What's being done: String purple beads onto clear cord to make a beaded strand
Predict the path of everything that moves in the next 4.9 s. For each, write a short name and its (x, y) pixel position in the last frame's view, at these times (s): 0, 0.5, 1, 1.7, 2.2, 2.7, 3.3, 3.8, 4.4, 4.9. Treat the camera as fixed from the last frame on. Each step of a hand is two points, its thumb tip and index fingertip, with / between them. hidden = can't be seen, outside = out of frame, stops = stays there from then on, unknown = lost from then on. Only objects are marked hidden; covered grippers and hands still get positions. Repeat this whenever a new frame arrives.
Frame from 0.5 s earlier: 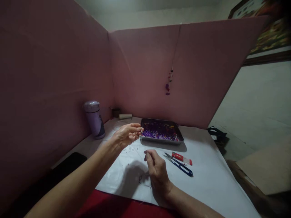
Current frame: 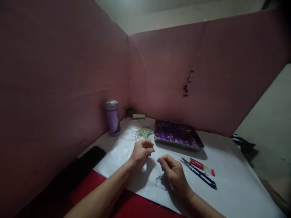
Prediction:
thin clear beading cord: (154, 153) (151, 156) (151, 158) (149, 160) (148, 162) (147, 163) (148, 168) (152, 166) (164, 146) (179, 157)
left hand: (155, 150)/(154, 146) (141, 141)/(145, 140) (136, 138)/(139, 136) (137, 139)/(140, 138) (137, 140)/(140, 138) (137, 140)/(140, 138) (137, 141)/(140, 138) (139, 143)/(142, 141) (151, 151)/(153, 150) (155, 150)/(155, 149)
right hand: (159, 158)/(161, 166) (163, 155)/(164, 162) (166, 155)/(166, 162) (162, 166)/(166, 177) (159, 175)/(162, 183) (162, 180)/(158, 179) (159, 180)/(157, 183) (168, 163)/(167, 164) (181, 127)/(181, 132) (183, 122)/(182, 126)

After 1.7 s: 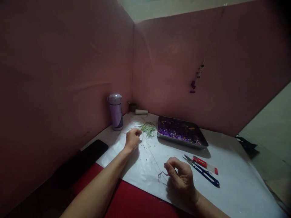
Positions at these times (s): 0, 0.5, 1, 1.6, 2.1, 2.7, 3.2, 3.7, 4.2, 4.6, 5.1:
thin clear beading cord: (153, 156) (151, 158) (151, 159) (151, 164) (155, 162) (170, 143) (187, 156) (186, 161) (182, 159) (183, 165) (190, 174)
left hand: (140, 134)/(143, 133) (140, 136)/(143, 134) (140, 136)/(143, 134) (140, 136)/(143, 134) (142, 139)/(145, 137) (154, 147)/(156, 147) (160, 147)/(159, 146) (160, 145)/(159, 146) (172, 138)/(176, 139) (178, 145)/(176, 144) (182, 156)/(183, 159)
right hand: (167, 163)/(170, 174) (164, 172)/(167, 179) (166, 177)/(163, 176) (164, 177)/(162, 180) (174, 160)/(173, 161) (192, 125)/(192, 130) (197, 118)/(195, 123) (194, 125)/(194, 122) (182, 140)/(186, 135) (180, 149)/(180, 137) (186, 155)/(183, 141)

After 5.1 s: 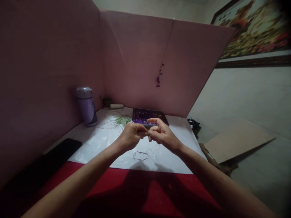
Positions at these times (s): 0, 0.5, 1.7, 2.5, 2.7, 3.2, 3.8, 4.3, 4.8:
thin clear beading cord: (152, 144) (146, 129) (149, 130) (151, 131) (151, 132) (151, 134) (150, 144) stops
left hand: (148, 133)/(149, 136) (135, 126)/(133, 128) (133, 132)/(131, 134) (135, 134)/(133, 136) (135, 134)/(132, 136) (135, 135)/(133, 137) (134, 132)/(131, 134) (134, 132)/(131, 134) (137, 134)/(135, 134)
right hand: (149, 131)/(148, 123) (159, 132)/(160, 135) (172, 129)/(173, 131) (170, 130)/(172, 129) (169, 130)/(171, 129) (170, 129)/(172, 129) (170, 130)/(171, 129) (171, 131)/(173, 130) (167, 133)/(167, 132)

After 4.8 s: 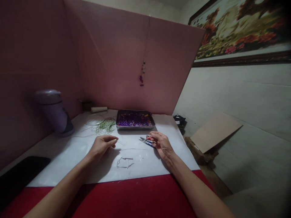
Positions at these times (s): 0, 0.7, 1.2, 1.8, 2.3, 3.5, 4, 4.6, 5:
thin clear beading cord: (134, 149) (140, 148) (137, 148) (137, 148) (136, 149) (140, 140) (138, 149) (133, 148) (136, 151)
left hand: (119, 140)/(118, 140) (139, 144)/(141, 145) (137, 145)/(137, 146) (136, 144)/(136, 146) (136, 144)/(136, 146) (128, 142)/(125, 145) (128, 142)/(125, 146) (132, 146)/(129, 149) (132, 148)/(129, 151)
right hand: (151, 134)/(152, 134) (140, 142)/(139, 146) (138, 144)/(138, 148) (139, 144)/(138, 147) (137, 146)/(138, 149) (164, 129)/(165, 132) (154, 131)/(154, 132) (135, 150)/(136, 149) (136, 148)/(138, 151)

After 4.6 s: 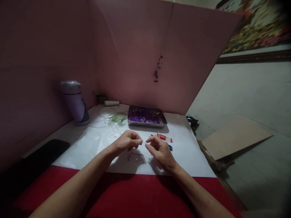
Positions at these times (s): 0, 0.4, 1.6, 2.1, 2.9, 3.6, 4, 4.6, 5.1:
thin clear beading cord: (145, 144) (147, 146) (146, 148) (146, 149) (146, 148) (146, 149) (146, 151) (146, 146) (146, 145)
left hand: (143, 142)/(140, 144) (144, 144)/(140, 146) (145, 147)/(147, 148) (143, 148)/(144, 150) (144, 147)/(143, 150) (143, 148)/(143, 151) (145, 151)/(143, 153) (145, 143)/(142, 145) (146, 143)/(144, 145)
right hand: (147, 146)/(147, 145) (148, 144)/(149, 148) (148, 148)/(148, 151) (148, 148)/(148, 152) (150, 149)/(147, 151) (151, 150)/(146, 151) (151, 148)/(148, 149) (149, 147)/(147, 148) (147, 144)/(146, 144)

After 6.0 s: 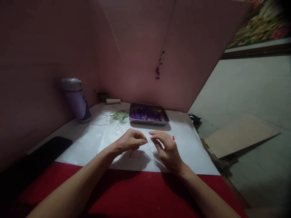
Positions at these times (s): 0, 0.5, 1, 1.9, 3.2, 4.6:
thin clear beading cord: (151, 146) (150, 143) (151, 143) (149, 139) (145, 139) (148, 143)
left hand: (148, 141)/(146, 143) (149, 141)/(148, 145) (149, 142)/(150, 142) (150, 138)/(146, 141) (146, 133)/(145, 135) (147, 138)/(145, 140)
right hand: (154, 140)/(151, 141) (151, 138)/(153, 143) (151, 140)/(152, 146) (152, 139)/(151, 144) (147, 146)/(146, 149) (155, 141)/(155, 147)

